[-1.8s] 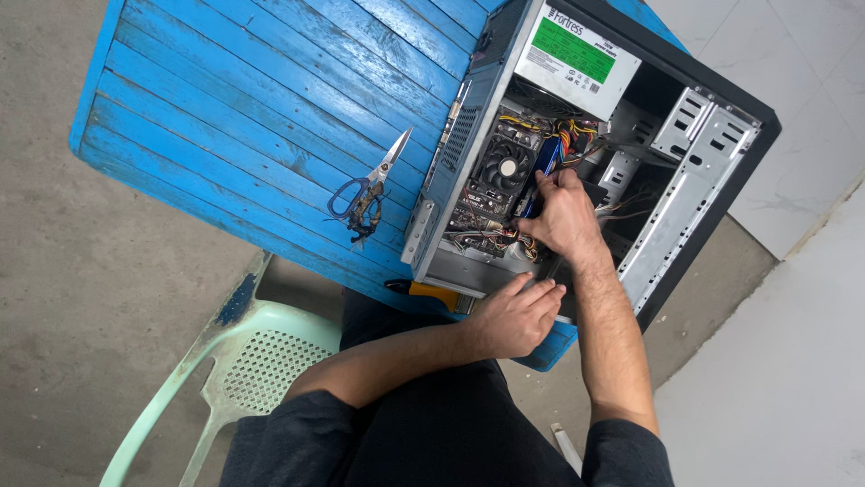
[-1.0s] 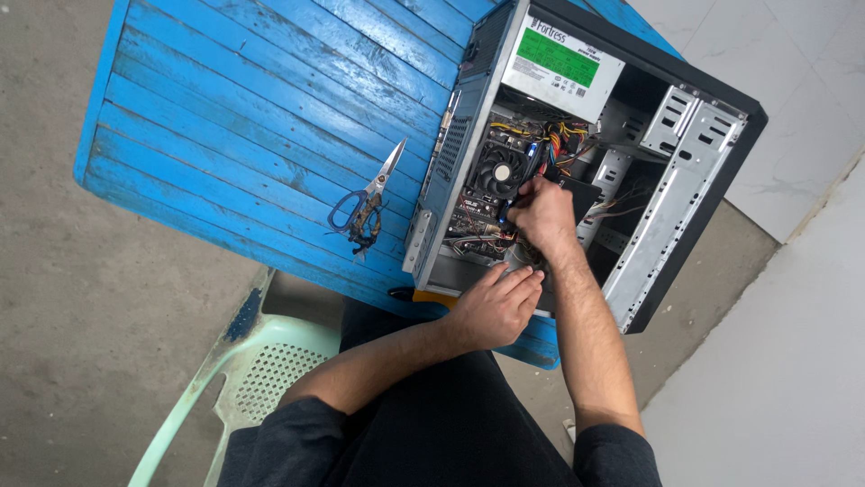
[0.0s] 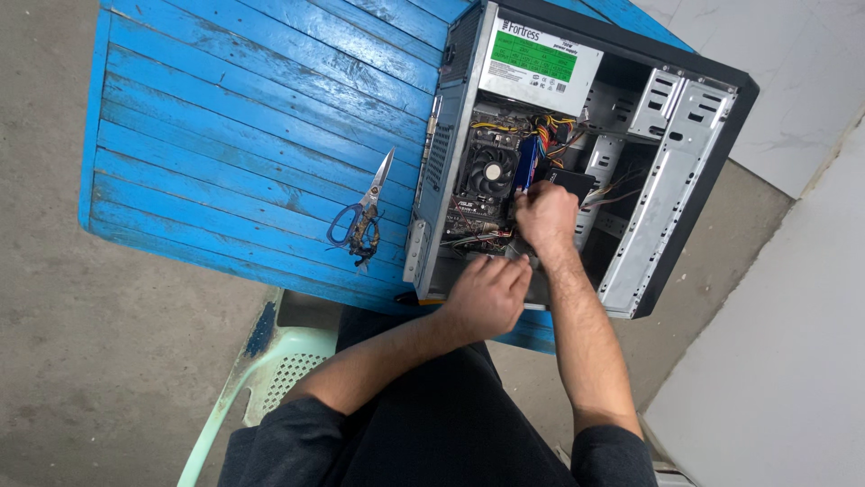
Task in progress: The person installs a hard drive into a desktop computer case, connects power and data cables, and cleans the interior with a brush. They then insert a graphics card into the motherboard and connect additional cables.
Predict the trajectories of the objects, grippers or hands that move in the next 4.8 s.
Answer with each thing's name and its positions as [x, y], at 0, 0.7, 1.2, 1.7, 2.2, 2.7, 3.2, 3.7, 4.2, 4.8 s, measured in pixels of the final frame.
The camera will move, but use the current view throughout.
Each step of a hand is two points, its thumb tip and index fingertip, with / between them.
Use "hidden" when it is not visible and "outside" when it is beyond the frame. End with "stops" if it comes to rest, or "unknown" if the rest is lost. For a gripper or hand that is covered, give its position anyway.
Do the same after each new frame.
left hand: [519, 296]/[525, 266] [513, 280]/[517, 253] [509, 279]/[514, 253] [510, 280]/[515, 253] [510, 279]/[515, 254] [509, 278]/[514, 255] [504, 301]/[508, 282] [506, 299]/[510, 279] stops
right hand: [521, 193]/[531, 193] [526, 190]/[533, 196] [520, 176]/[535, 189] [522, 174]/[534, 191] [524, 175]/[533, 189] [519, 172]/[531, 184] [516, 180]/[531, 182] [509, 189]/[534, 150] [507, 211]/[524, 151] [507, 214]/[536, 141]

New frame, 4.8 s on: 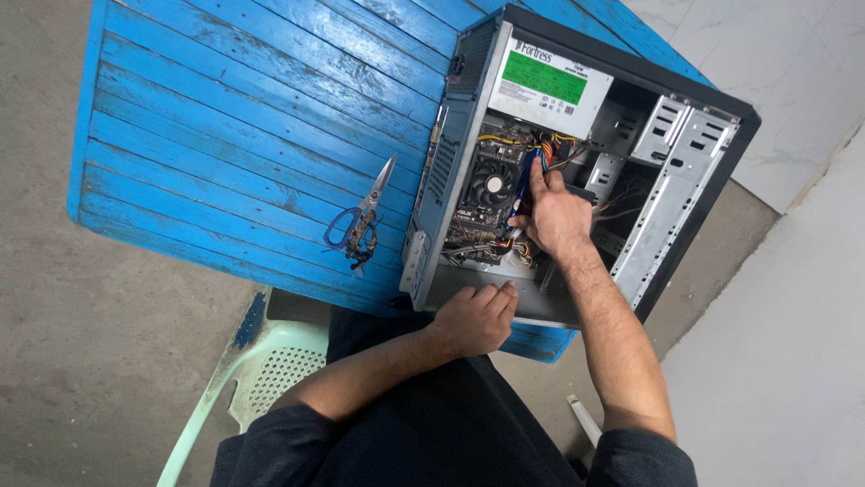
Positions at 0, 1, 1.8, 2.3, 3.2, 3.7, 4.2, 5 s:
yellow-handled paintbrush: [497, 360] [497, 360] [497, 360] [497, 360] [497, 360] [465, 326] [577, 435] [614, 278]
black solid-state drive: [582, 198] [582, 198] [582, 198] [558, 225] [517, 192] stops
left hand: [506, 315]/[512, 291] [504, 314]/[509, 291] [501, 325]/[509, 307] [494, 243]/[510, 227] [502, 188]/[491, 173] [509, 280]/[528, 256] [544, 233]/[573, 194] [433, 252]/[412, 218]
right hand: [510, 228]/[541, 158] [512, 229]/[543, 149] [538, 202]/[556, 149] [547, 268]/[550, 233] [501, 345]/[500, 348] [450, 311]/[446, 296] [538, 408]/[553, 395] [580, 263]/[591, 249]

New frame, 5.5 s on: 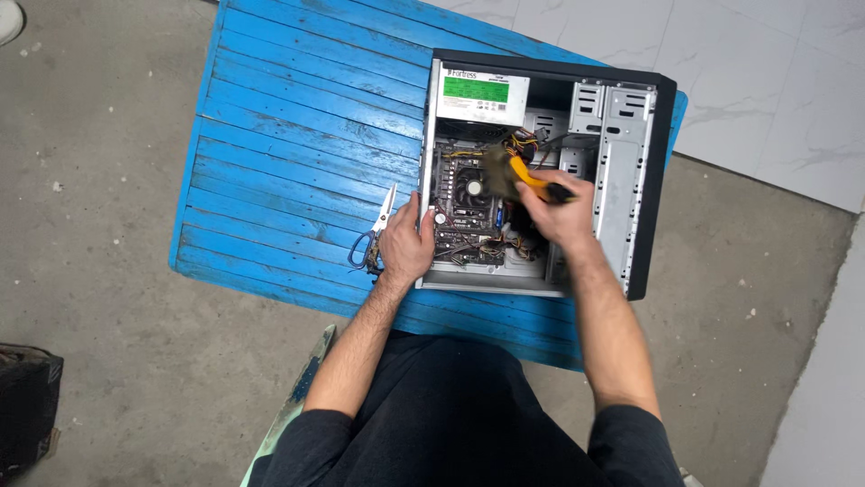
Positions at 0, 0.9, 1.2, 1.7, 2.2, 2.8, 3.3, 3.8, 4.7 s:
yellow-handled paintbrush: [522, 176] [653, 266] [658, 265] [668, 279] [549, 327] [521, 314] stops
black solid-state drive: [524, 219] [524, 219] [524, 219] [524, 219] [522, 204] [527, 205] [526, 190] [531, 199] [519, 200]
left hand: [430, 212]/[411, 190] [468, 242]/[461, 242] [469, 253]/[465, 240] [515, 225]/[509, 215] [513, 226]/[507, 217] [508, 225]/[506, 214] [503, 219]/[511, 213] [514, 202]/[509, 215] [503, 201]/[504, 204]
right hand: [514, 192]/[523, 178] [660, 285]/[679, 277] [668, 284]/[683, 276] [679, 298]/[694, 288] [539, 336]/[541, 331] [537, 286]/[540, 283] [565, 208]/[557, 193] [578, 224]/[565, 205] [548, 189]/[544, 173]

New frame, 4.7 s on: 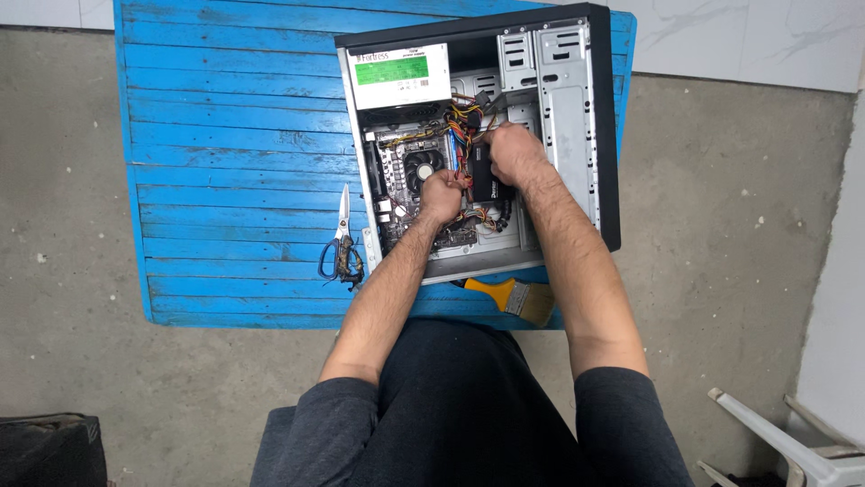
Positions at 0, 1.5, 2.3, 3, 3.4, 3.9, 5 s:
left hand: [462, 181]/[463, 183] [466, 149]/[454, 153] [461, 154]/[453, 152] [456, 163]/[452, 157] [465, 162]/[459, 159] [496, 157]/[474, 144] [488, 165]/[476, 152]
right hand: [501, 161]/[494, 144] [472, 196]/[516, 167] [441, 259]/[458, 233] [505, 177]/[508, 163] [515, 190]/[518, 175] [517, 192]/[521, 180] [508, 187]/[513, 181]

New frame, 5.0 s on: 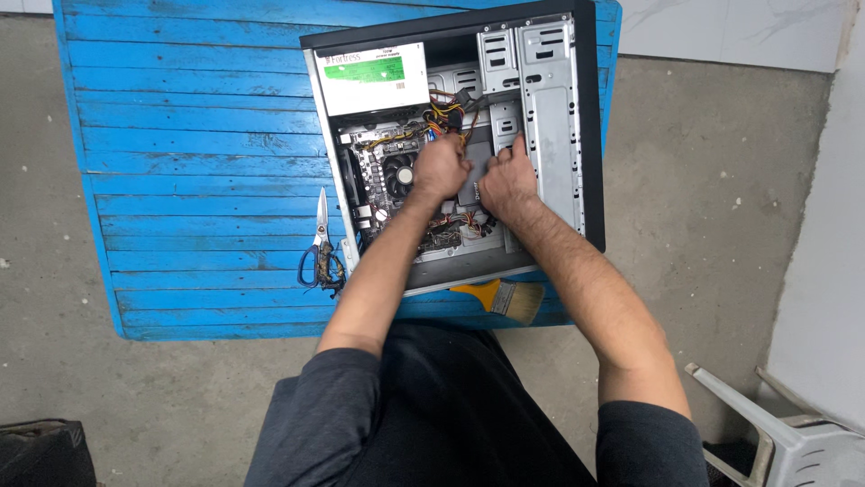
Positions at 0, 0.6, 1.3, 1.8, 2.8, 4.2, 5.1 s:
multicolored cable bundle: [445, 119] [446, 126] [445, 124] [444, 121] [444, 121] [452, 137] [457, 149]
left hand: [471, 166]/[458, 151] [449, 169]/[440, 162] [452, 174]/[443, 163] [453, 170]/[446, 147] [479, 197]/[490, 179] [447, 218]/[439, 215] [464, 209]/[461, 208]
right hand: [492, 191]/[497, 183] [472, 211]/[474, 169] [492, 183]/[483, 170] [481, 196]/[482, 186] [462, 254]/[470, 237] [455, 176]/[475, 170] [471, 193]/[480, 191]

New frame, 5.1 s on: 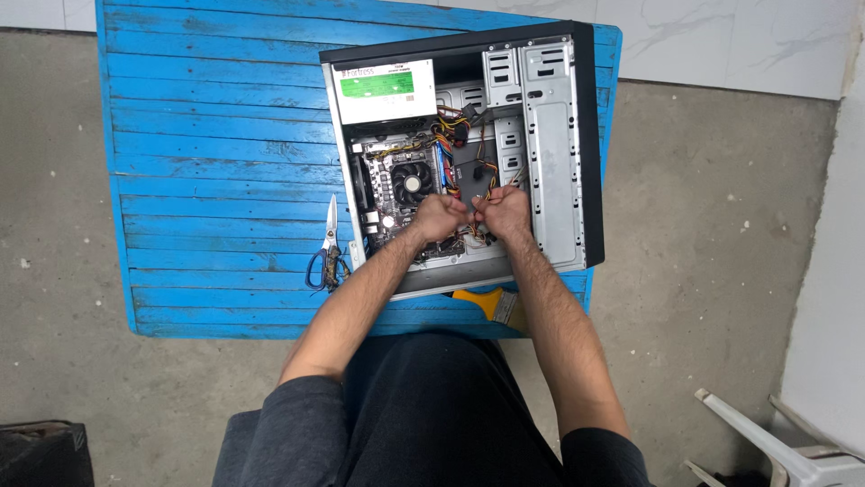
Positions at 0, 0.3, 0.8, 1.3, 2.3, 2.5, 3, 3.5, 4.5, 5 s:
left hand: [467, 214]/[464, 213] [492, 163]/[491, 171] [483, 163]/[486, 157] [496, 156]/[496, 159] [475, 200]/[482, 192] [480, 201]/[489, 195] [486, 202]/[492, 199] [498, 205]/[498, 199] [489, 190]/[502, 196] [473, 205]/[501, 197]
right hand: [475, 200]/[484, 198] [480, 205]/[481, 204] [471, 197]/[471, 210] [477, 196]/[476, 201] [455, 264]/[457, 243] [453, 266]/[454, 250] [452, 267]/[451, 254] [452, 268]/[452, 254] [508, 196]/[503, 194] [508, 197]/[509, 198]

